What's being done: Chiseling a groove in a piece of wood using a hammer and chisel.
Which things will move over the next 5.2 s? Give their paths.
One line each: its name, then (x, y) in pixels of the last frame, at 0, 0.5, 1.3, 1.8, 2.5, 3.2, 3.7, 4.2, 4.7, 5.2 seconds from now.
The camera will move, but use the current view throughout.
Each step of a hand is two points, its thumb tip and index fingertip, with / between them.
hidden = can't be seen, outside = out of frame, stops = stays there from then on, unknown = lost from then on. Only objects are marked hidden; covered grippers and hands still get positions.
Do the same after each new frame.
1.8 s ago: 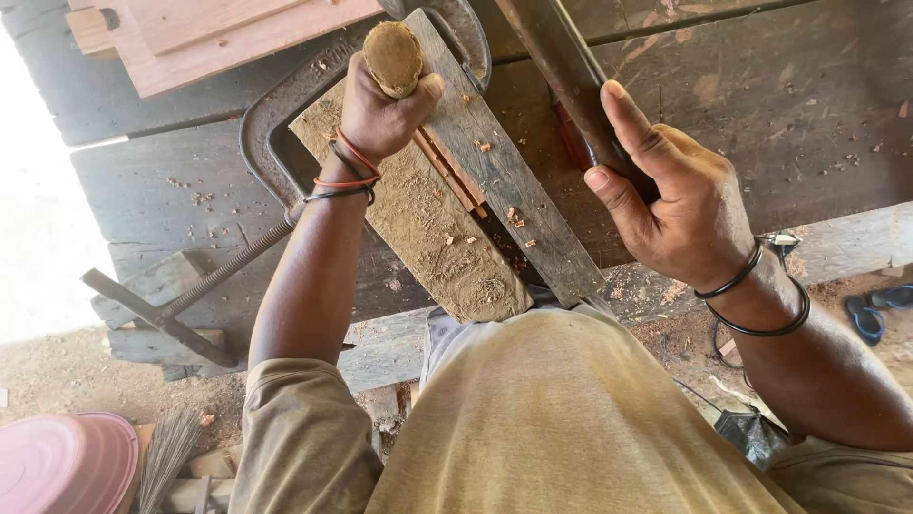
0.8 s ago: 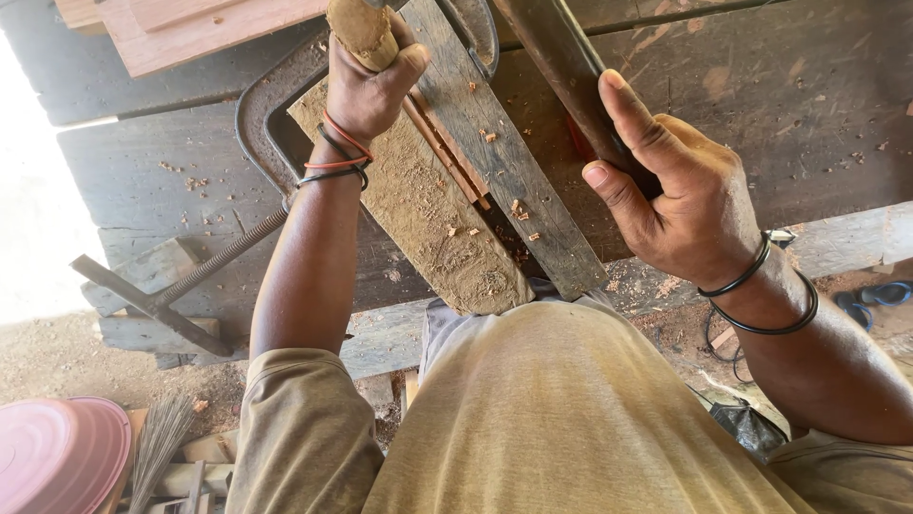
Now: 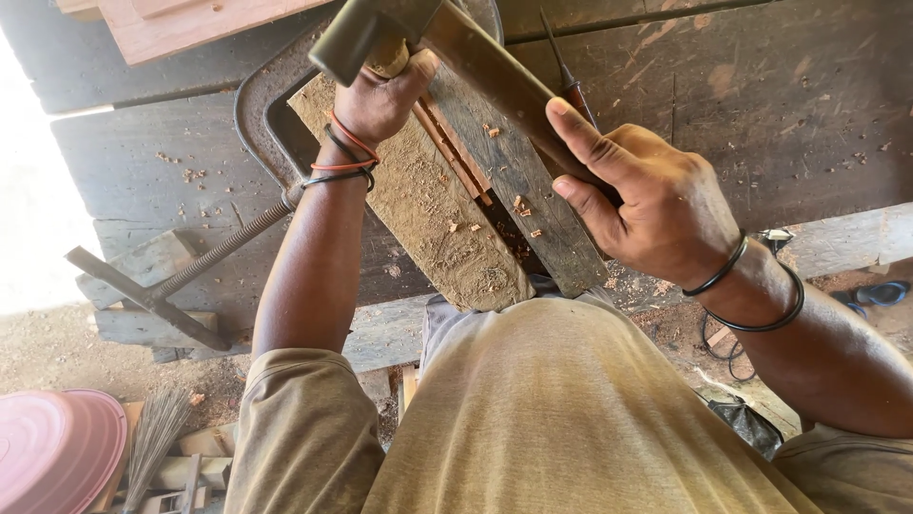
wooden-handled chisel: (385, 60) (369, 50) (368, 63) (382, 55) (396, 17) (392, 20) (369, 44) (374, 54) (441, 36) (427, 46)
claw hammer: (488, 74) (469, 56) (465, 75) (480, 68) (550, 45) (517, 47) (471, 56) (479, 72) (523, 57) (589, 82)
left hand: (431, 61)/(425, 60) (426, 62)/(422, 35) (422, 70)/(415, 36) (423, 60)/(420, 42) (445, 41)/(433, 49) (443, 45)/(432, 43) (433, 52)/(423, 21) (434, 52)/(432, 25) (472, 52)/(474, 42) (473, 68)/(459, 74)
right hand: (556, 187)/(556, 102) (550, 184)/(565, 106) (544, 186)/(543, 102) (544, 179)/(548, 97) (585, 175)/(620, 74) (566, 177)/(589, 90) (547, 179)/(552, 98) (551, 177)/(545, 95) (557, 171)/(579, 86) (598, 183)/(633, 95)

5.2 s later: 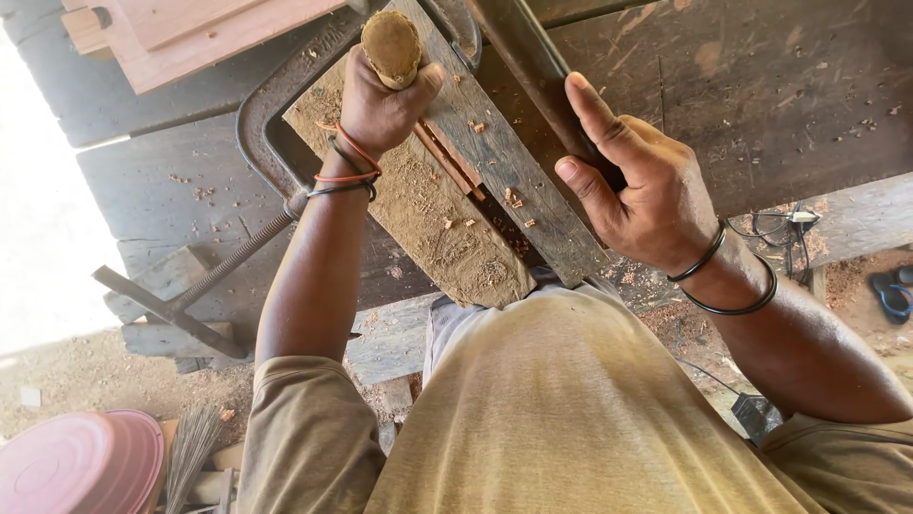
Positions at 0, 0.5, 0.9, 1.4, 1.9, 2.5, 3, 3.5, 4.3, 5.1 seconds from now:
wooden-handled chisel: (392, 51) (387, 52) (363, 48) (342, 42) (338, 42) (371, 60) (373, 76) (362, 90) (356, 79) (415, 47)
claw hammer: (536, 66) (535, 68) (539, 66) (537, 72) (521, 71) (511, 73) (462, 90) (442, 95) (424, 67) (549, 48)
left hand: (439, 68)/(427, 75) (434, 67)/(423, 71) (420, 64)/(406, 69) (400, 55)/(395, 60) (395, 53)/(389, 61) (422, 71)/(410, 76) (413, 81)/(408, 63) (415, 85)/(414, 76) (416, 82)/(410, 66) (450, 67)/(441, 66)
right hand: (560, 165)/(580, 74) (557, 165)/(577, 75) (558, 161)/(577, 73) (556, 162)/(577, 80) (546, 161)/(565, 82) (543, 171)/(558, 88) (532, 192)/(522, 113) (520, 186)/(503, 117) (518, 192)/(520, 111) (575, 159)/(601, 76)

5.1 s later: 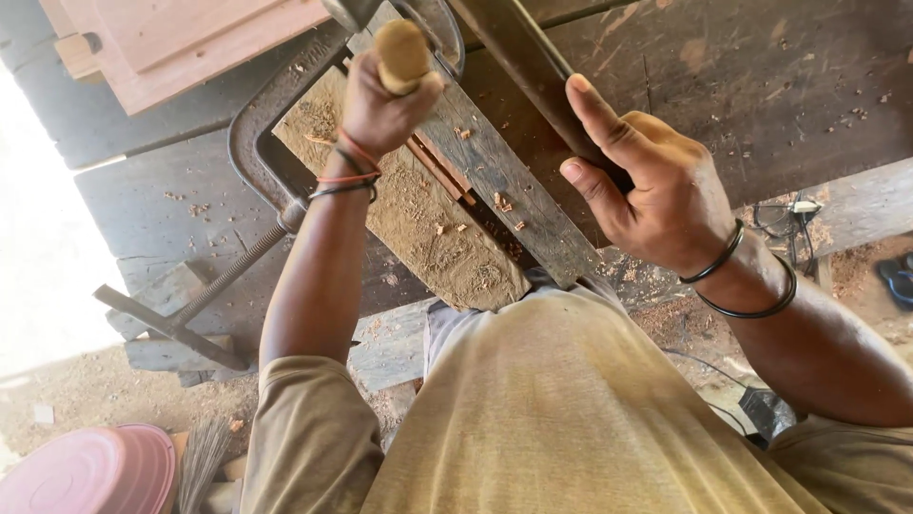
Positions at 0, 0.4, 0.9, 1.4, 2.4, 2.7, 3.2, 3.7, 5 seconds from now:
wooden-handled chisel: (401, 59) (361, 60) (355, 63) (352, 63) (341, 93) (383, 55) (361, 68) (354, 62) hidden
claw hammer: (531, 60) (507, 68) (512, 68) (461, 76) (423, 92) (502, 92) (540, 112) (533, 118) (524, 123)
left hand: (437, 77)/(428, 77) (415, 67)/(397, 68) (406, 69)/(395, 79) (406, 74)/(394, 76) (389, 84)/(386, 74) (427, 63)/(414, 72) (430, 86)/(421, 62) (425, 90)/(407, 60) (423, 89)/(415, 83)
right hand: (562, 167)/(583, 86) (551, 173)/(565, 93) (556, 178)/(568, 87) (530, 187)/(530, 106) (506, 180)/(489, 114) (550, 185)/(548, 131) (572, 215)/(585, 180) (572, 218)/(582, 179) (562, 218)/(578, 173)

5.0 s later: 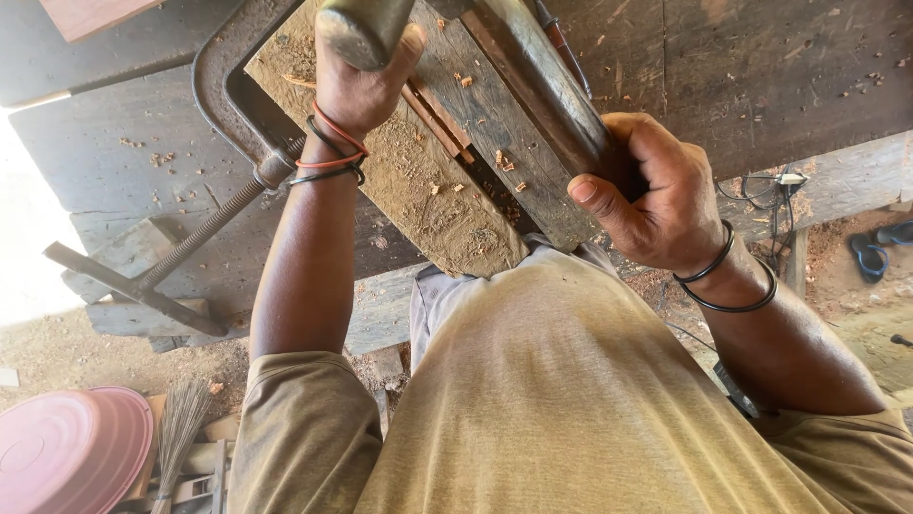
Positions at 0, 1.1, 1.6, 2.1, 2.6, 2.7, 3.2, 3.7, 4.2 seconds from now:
wooden-handled chisel: hidden (383, 57) (376, 62) (349, 69) (340, 81) (343, 77) (351, 68) (457, 9) (378, 8)
claw hammer: (534, 76) (501, 79) (495, 84) (463, 81) (436, 61) (451, 86) (454, 70) (558, 28) (564, 22)
left hand: (418, 34)/(409, 27) (428, 60)/(429, 49) (434, 58)/(432, 43) (426, 64)/(409, 33) (408, 59)/(403, 35) (417, 67)/(406, 54) (423, 66)/(413, 45) (489, 22)/(486, 17) (435, 26)/(423, 33)
right hand: (573, 188)/(591, 137) (561, 190)/(581, 134) (557, 184)/(581, 126) (552, 183)/(576, 120) (550, 184)/(579, 108) (537, 176)/(562, 121) (543, 166)/(564, 115) (583, 135)/(608, 79) (602, 151)/(632, 84)

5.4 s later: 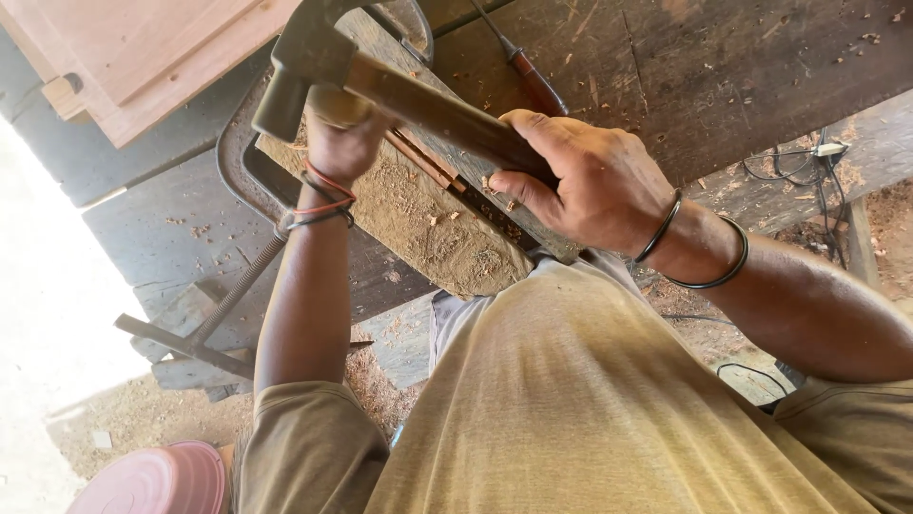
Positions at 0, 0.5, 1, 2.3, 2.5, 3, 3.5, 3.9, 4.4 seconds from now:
wooden-handled chisel: (340, 107) (359, 85) (350, 83) (346, 86) (352, 94) (344, 103) (338, 119) (343, 123) (340, 137)
claw hammer: (421, 109) (498, 60) (493, 63) (462, 97) (457, 101) (439, 106) (424, 119) (432, 124) (424, 134)
right hand: (491, 185)/(505, 122) (546, 153)/(569, 95) (545, 158)/(566, 101) (532, 186)/(552, 118) (531, 193)/(549, 120) (523, 200)/(546, 128) (514, 207)/(539, 136) (510, 197)/(529, 132) (508, 202)/(519, 136)

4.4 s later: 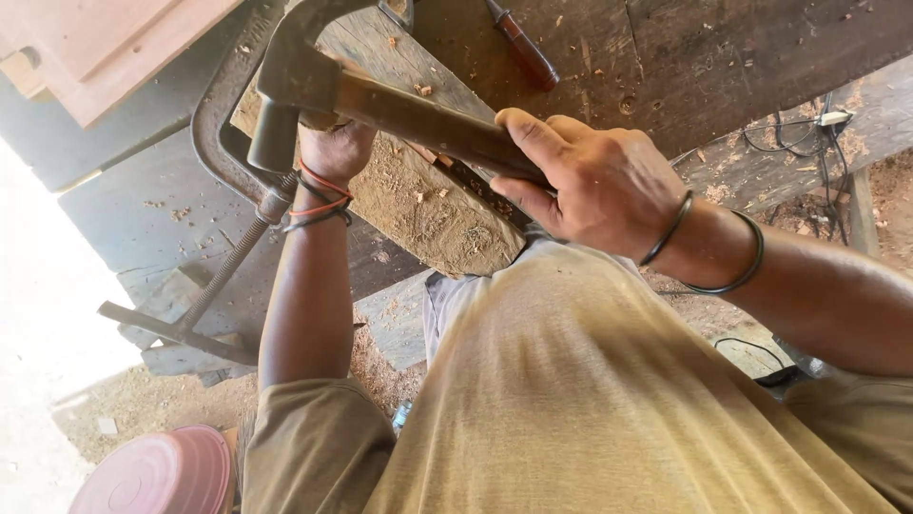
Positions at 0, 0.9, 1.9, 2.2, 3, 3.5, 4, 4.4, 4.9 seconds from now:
wooden-handled chisel: (322, 121) (340, 52) (319, 97) (315, 103) (357, 55) (358, 59) (350, 63) stops
claw hammer: (407, 116) (473, 25) (415, 95) (404, 95) (457, 79) (589, 89) (582, 101) (578, 98) (573, 99)
left hand: (387, 98)/(373, 85) (403, 56)/(389, 63) (384, 89)/(374, 71) (386, 93)/(367, 68) (401, 61)/(395, 61) (419, 66)/(404, 76) (413, 71)/(402, 81) stops
right hand: (498, 187)/(509, 115) (546, 145)/(575, 73) (506, 181)/(519, 108) (504, 178)/(518, 103) (529, 174)/(532, 133) (626, 201)/(634, 151) (615, 206)/(627, 158) (616, 204)/(623, 154) (611, 203)/(623, 152)

